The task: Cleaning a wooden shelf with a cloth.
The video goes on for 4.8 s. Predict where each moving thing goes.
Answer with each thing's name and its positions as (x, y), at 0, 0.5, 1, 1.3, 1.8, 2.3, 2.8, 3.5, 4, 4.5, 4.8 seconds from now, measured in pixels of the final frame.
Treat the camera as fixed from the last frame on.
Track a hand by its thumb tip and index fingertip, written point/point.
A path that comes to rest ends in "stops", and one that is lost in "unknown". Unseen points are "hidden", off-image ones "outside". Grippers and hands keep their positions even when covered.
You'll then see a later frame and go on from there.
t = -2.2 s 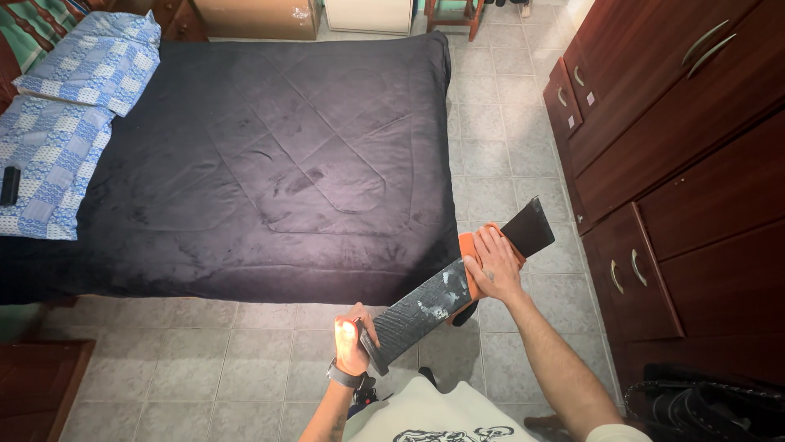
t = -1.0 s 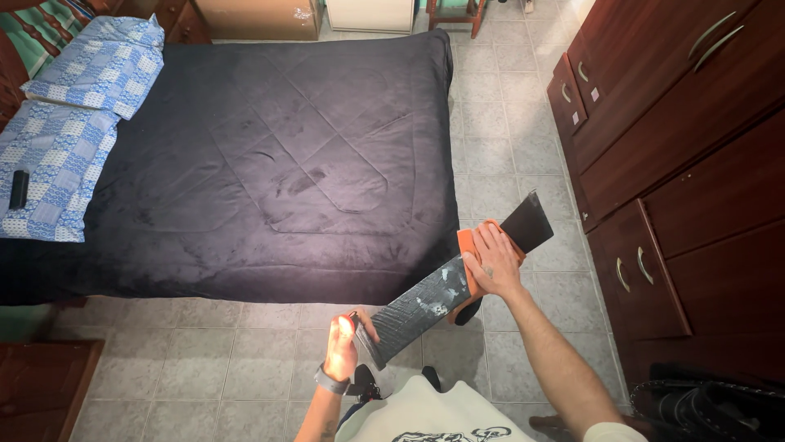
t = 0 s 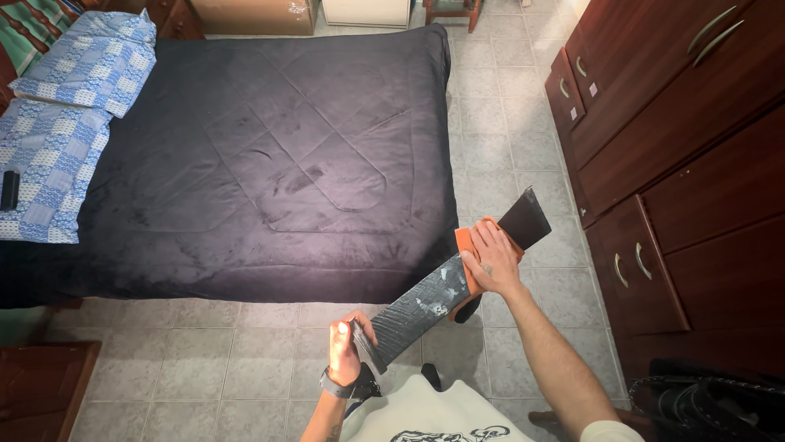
left hand: (341, 327)/(368, 339) (345, 323)/(373, 336) (349, 321)/(384, 312) (347, 323)/(376, 336) (347, 325)/(377, 341) (359, 334)/(381, 341) (361, 331)/(385, 337) (354, 333)/(379, 332) (349, 332)/(373, 338) stops

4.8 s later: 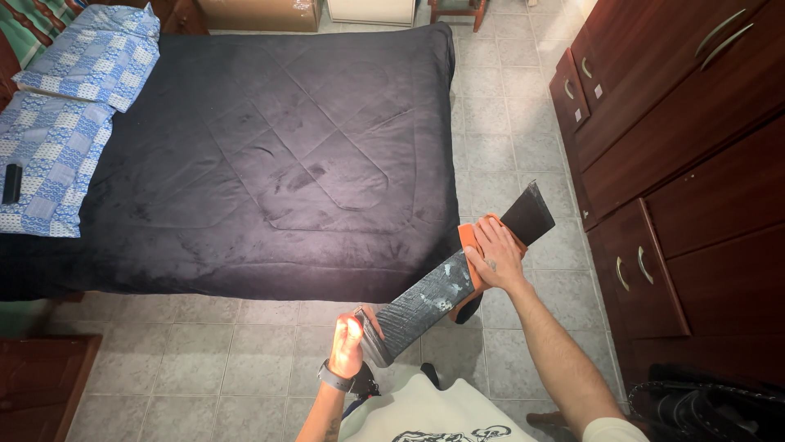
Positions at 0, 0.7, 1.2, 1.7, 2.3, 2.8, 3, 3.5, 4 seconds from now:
dark green wooden shelf: (443, 286) (463, 269) (457, 290) (472, 280) (450, 290) (457, 288) (445, 293) (433, 300) (424, 304)
orange cloth: (486, 247) (433, 292) (488, 255) (467, 345) (443, 329) (399, 335) (447, 316) (479, 282) (445, 320)
left hand: (351, 327)/(376, 331) (361, 327)/(379, 332) (345, 313)/(375, 325) (328, 320)/(369, 324) (302, 315)/(343, 321) (317, 304)/(352, 316) (303, 319)/(344, 328) (278, 340)/(323, 344) (267, 350)/(320, 360)
right hand: (467, 251)/(476, 226) (415, 315)/(405, 286) (459, 280)/(469, 245) (478, 357)/(467, 330) (442, 314)/(430, 308) (403, 359)/(396, 351) (433, 322)/(425, 312) (445, 294)/(443, 278) (411, 347)/(409, 325)

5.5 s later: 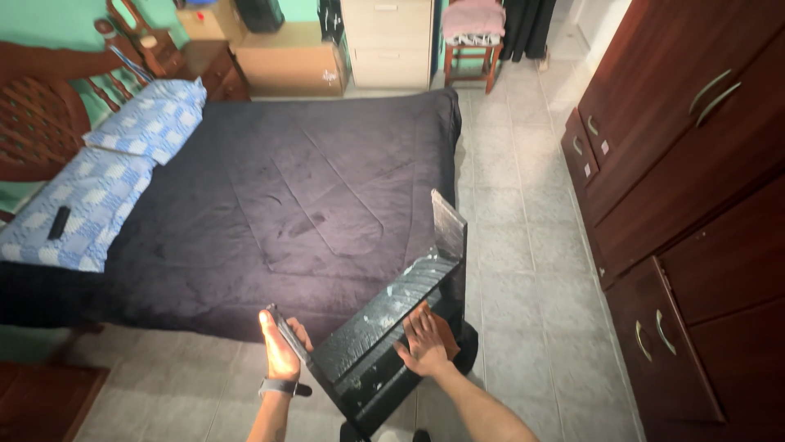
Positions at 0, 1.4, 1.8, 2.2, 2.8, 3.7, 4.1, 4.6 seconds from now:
orange cloth: (434, 333) (429, 321) (431, 321) (428, 318) (428, 318) (429, 325) (411, 345) (390, 377)
left hand: (259, 315)/(293, 338) (251, 328)/(291, 351) (251, 330)/(291, 351) (244, 345)/(286, 363) (241, 343)/(287, 360) (241, 345)/(286, 361) (240, 344)/(285, 366) (239, 348)/(283, 369)
right hand: (395, 345)/(406, 316) (394, 340)/(401, 311) (394, 338)/(402, 312) (392, 339)/(398, 314) (394, 337)/(400, 312) (397, 341)/(399, 320) (389, 374)/(381, 352) (375, 415)/(377, 410)

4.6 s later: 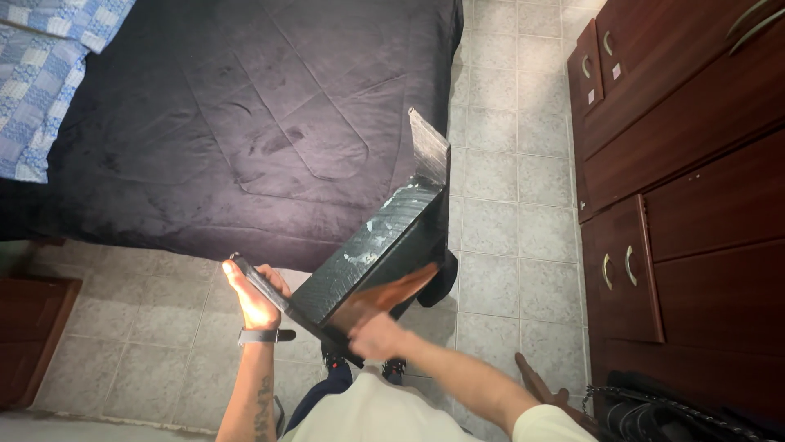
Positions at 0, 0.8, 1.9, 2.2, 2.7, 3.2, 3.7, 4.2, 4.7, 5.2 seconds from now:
dark green wooden shelf: (374, 264) (379, 260) (373, 259) (371, 259) (369, 255) (372, 246) (373, 247) (376, 253) (388, 228) (407, 222)
orange cloth: (380, 298) (375, 311) (428, 218) (394, 267) (420, 212) (391, 263) (418, 202) (373, 278) (440, 278) (442, 213)
left hand: (221, 268)/(272, 289) (228, 271)/(274, 290) (226, 276)/(277, 295) (225, 276)/(277, 294) (212, 281)/(265, 298) (214, 276)/(267, 291) (210, 288)/(268, 295) (210, 283)/(265, 292) (207, 278)/(261, 284) (214, 290)/(288, 280)
right hand: (364, 332)/(366, 327) (367, 340)/(353, 316) (409, 242)/(411, 217) (376, 296)/(372, 277) (404, 238)/(402, 216) (382, 290)/(365, 275) (411, 231)/(405, 208) (390, 293)/(375, 286) (473, 278)/(463, 273) (447, 229)/(448, 210)

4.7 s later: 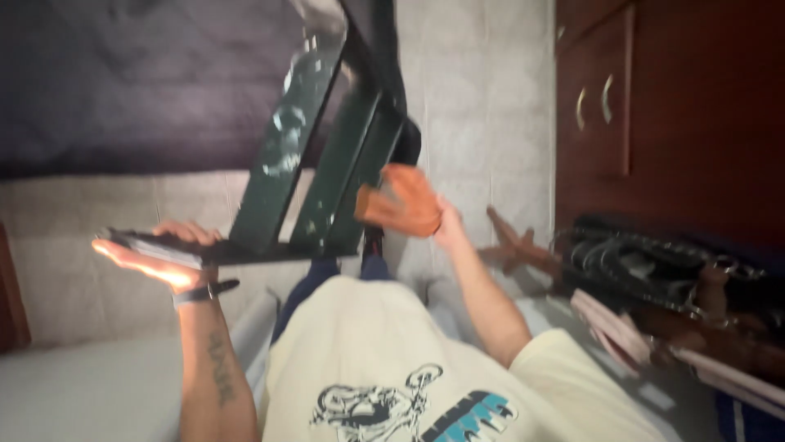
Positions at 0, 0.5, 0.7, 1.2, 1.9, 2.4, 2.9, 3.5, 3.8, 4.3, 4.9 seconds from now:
dark green wooden shelf: (321, 160) (343, 149) (340, 139) (341, 122) (346, 115) (352, 107) (354, 110) (340, 114) (333, 116) (332, 147) (313, 148)
orange cloth: (400, 203) (388, 130) (384, 140) (383, 139) (401, 85) (405, 126) (413, 68) (376, 176) (407, 144) (311, 126) (255, 162)
left hand: (100, 260)/(178, 252) (109, 275)/(205, 244) (102, 280)/(205, 248) (117, 263)/(215, 238) (152, 260)/(240, 231) (162, 253)/(248, 225) (168, 257)/(251, 227) (158, 256)/(238, 225) (163, 253)/(237, 226) (174, 246)/(238, 236) (162, 237)/(229, 233)
right hand: (434, 197)/(424, 193) (397, 148)/(394, 125) (384, 169)/(378, 151) (384, 163)/(388, 156) (394, 104)/(392, 82) (386, 139)/(377, 124) (399, 104)/(397, 80) (384, 179)/(374, 174) (420, 134)/(412, 127) (278, 205)/(267, 193) (242, 232)/(231, 224)

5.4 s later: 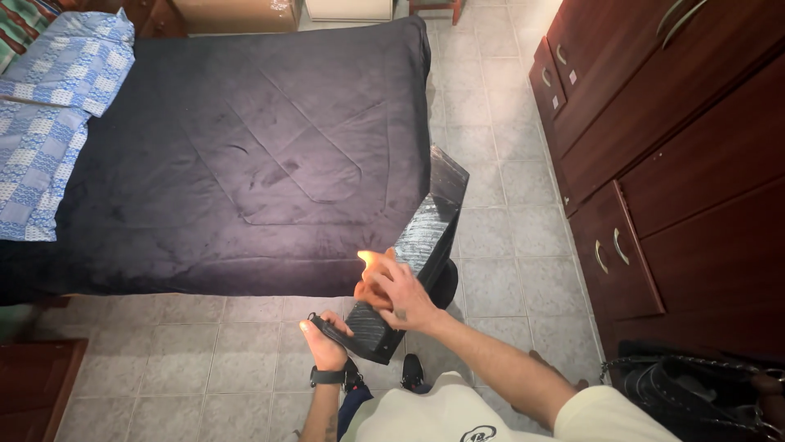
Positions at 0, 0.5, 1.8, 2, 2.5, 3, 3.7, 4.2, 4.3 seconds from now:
dark green wooden shelf: (407, 260) (408, 264) (412, 283) (417, 277) (415, 283) (421, 260) (413, 272) (424, 241) (420, 238)
orange cloth: (377, 277) (374, 270) (445, 225) (389, 276) (455, 210) (359, 309) (435, 224) (343, 286) (349, 276)
left hand: (298, 323)/(339, 331) (300, 323)/(341, 332) (325, 323)/(354, 338) (323, 319)/(353, 335) (318, 319)/(349, 336) (309, 315)/(344, 325) (317, 309)/(349, 317) (364, 290)/(370, 289) (346, 285)/(365, 291)
right hand: (380, 310)/(371, 287) (391, 283)/(374, 280) (456, 261)/(442, 245) (412, 307)/(394, 298) (453, 238)/(441, 229) (387, 343)/(369, 332) (458, 239)/(451, 227) (363, 314)/(353, 291) (371, 316)/(357, 298)

